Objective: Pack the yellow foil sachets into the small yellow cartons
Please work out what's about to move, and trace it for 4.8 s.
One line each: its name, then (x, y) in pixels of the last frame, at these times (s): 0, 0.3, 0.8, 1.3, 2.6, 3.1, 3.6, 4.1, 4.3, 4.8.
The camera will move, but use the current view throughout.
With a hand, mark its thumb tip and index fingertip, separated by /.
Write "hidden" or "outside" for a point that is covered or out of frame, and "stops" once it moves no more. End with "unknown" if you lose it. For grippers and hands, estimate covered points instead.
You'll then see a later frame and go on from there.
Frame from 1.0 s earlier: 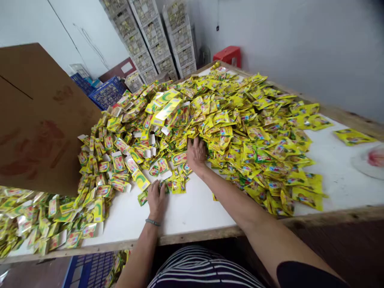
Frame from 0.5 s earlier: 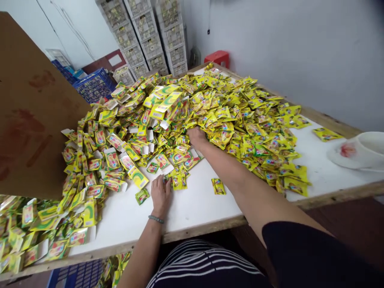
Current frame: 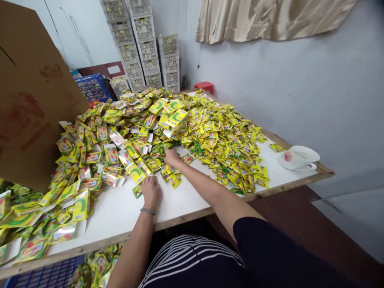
small yellow carton: hidden hidden (168, 168) (168, 168) (168, 168) (168, 168) (168, 168) (155, 186) (150, 193) (150, 205)
small yellow carton: (176, 119) (176, 119) (186, 139) (191, 169) stops
yellow foil sachets: hidden hidden hidden hidden (157, 191) (160, 193) (166, 182) (171, 172) (174, 169) (163, 180)
left hand: (155, 181)/(156, 178) (149, 189)/(150, 185) (156, 184)/(150, 177) (150, 191)/(149, 190) (152, 192)/(149, 191) (156, 193)/(151, 195) (163, 174)/(162, 175) unknown
right hand: (163, 156)/(162, 150) (167, 158)/(168, 153) (195, 152)/(192, 151) (174, 174)/(173, 171) (157, 184)/(163, 185) (157, 192)/(160, 190) unknown

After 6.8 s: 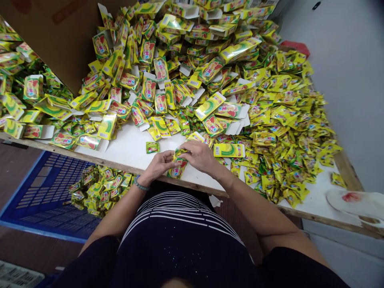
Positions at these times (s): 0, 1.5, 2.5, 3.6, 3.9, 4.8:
left hand: (183, 167)/(181, 159) (179, 165)/(177, 157) (187, 169)/(180, 164) (176, 162)/(169, 150) (179, 162)/(176, 158) (180, 164)/(176, 153)
right hand: (182, 152)/(179, 151) (179, 161)/(171, 154) (190, 158)/(182, 153) (182, 160)/(182, 154) (183, 159)/(184, 153) (183, 158)/(180, 157)

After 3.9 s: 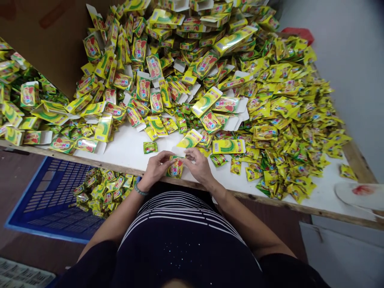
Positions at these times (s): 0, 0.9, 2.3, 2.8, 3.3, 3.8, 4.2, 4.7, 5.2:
small yellow carton: (176, 166) (178, 168) (178, 168) (178, 169) (120, 169) hidden hidden hidden hidden
small yellow carton: (190, 140) (190, 140) (190, 140) (190, 140) (190, 140) (166, 146) (161, 150) (160, 158) (170, 161)
green foil sachet: hidden hidden hidden hidden hidden (184, 132) (187, 135) (179, 150) (183, 154)
left hand: (176, 162)/(173, 157) (177, 163)/(173, 152) (177, 162)/(173, 159) (176, 163)/(176, 153) (122, 159)/(120, 157) (165, 155)/(171, 144) (165, 147)/(160, 145) (163, 155)/(161, 150) (176, 158)/(174, 151)
right hand: (180, 158)/(181, 152) (180, 157)/(177, 157) (179, 155)/(180, 157) (182, 163)/(173, 157) (191, 139)/(197, 126) (181, 130)/(184, 129) (182, 130)/(185, 129) (181, 152)/(183, 153) (184, 156)/(184, 153)

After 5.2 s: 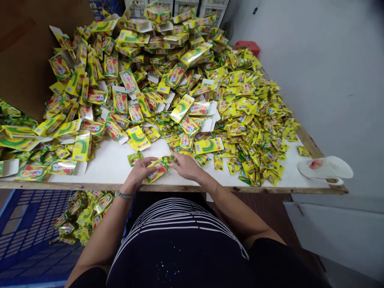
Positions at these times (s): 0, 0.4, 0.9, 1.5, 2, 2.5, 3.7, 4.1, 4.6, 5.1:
small yellow carton: (156, 170) (154, 167) (153, 169) (156, 169) (154, 174) (149, 170) (152, 173) (151, 175) (149, 175) (125, 185)
green foil sachet: (169, 161) (162, 154) hidden hidden hidden hidden hidden hidden hidden hidden
yellow foil sachet: hidden (184, 156) (172, 148) (167, 152) (164, 157) hidden hidden hidden hidden hidden
left hand: (162, 167)/(160, 160) (159, 161)/(156, 155) (158, 162)/(156, 155) (162, 167)/(160, 156) (160, 166)/(159, 160) (153, 160)/(148, 150) (153, 162)/(150, 157) (154, 164)/(151, 158) (152, 162)/(150, 157) (130, 176)/(131, 173)
right hand: (170, 163)/(170, 160) (184, 160)/(186, 157) (177, 146)/(175, 141) (161, 152)/(165, 153) (162, 154)/(165, 160) (156, 157)/(156, 154) (157, 160)/(156, 158) (159, 163)/(155, 162) (157, 169)/(153, 160) (169, 162)/(163, 156)

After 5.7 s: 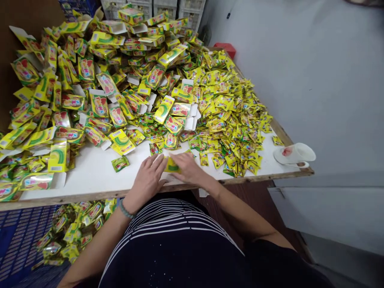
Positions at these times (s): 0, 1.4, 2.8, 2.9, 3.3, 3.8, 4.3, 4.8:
small yellow carton: (174, 164) (162, 173) (156, 178) (154, 180) (153, 176) (147, 176) stops
yellow foil sachet: hidden (172, 163) (163, 163) (162, 165) hidden hidden hidden hidden
left hand: (166, 178)/(167, 160) (167, 167)/(166, 165) (161, 170)/(158, 163) (160, 172)/(157, 164) (156, 168)/(152, 158) (151, 167)/(147, 159) (149, 168)/(142, 162) (147, 169)/(146, 163)
right hand: (172, 173)/(168, 158) (177, 154)/(178, 155) (163, 165)/(164, 162) (164, 168)/(164, 165) (157, 166)/(158, 173) (153, 166)/(153, 170) (151, 166)/(147, 167) (153, 169)/(148, 166)

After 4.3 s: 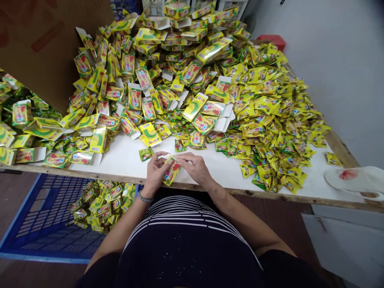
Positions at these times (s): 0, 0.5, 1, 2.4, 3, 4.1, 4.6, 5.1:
small yellow carton: (172, 172) (171, 172) (141, 179) hidden hidden hidden hidden hidden
small yellow carton: (150, 134) (150, 134) (150, 134) (150, 134) (150, 134) (150, 134) (155, 131) (171, 144)
yellow foil sachet: hidden hidden hidden (182, 145) (180, 149) (185, 146) (189, 142) (188, 130)
green foil sachet: hidden hidden (181, 144) (169, 151) (171, 155) (177, 150) (181, 144) (182, 134)
left hand: (173, 162)/(167, 155) (172, 162)/(170, 156) (148, 171)/(145, 165) (172, 151)/(168, 146) (174, 152)/(170, 145) (155, 142)/(154, 130) (157, 137)/(159, 132) (174, 137)/(173, 140)
right hand: (176, 160)/(172, 160) (177, 163)/(172, 159) (167, 160)/(165, 150) (183, 142)/(179, 140) (181, 147)/(184, 147) (177, 148)/(181, 148) (182, 142)/(187, 145) (184, 130)/(187, 132)

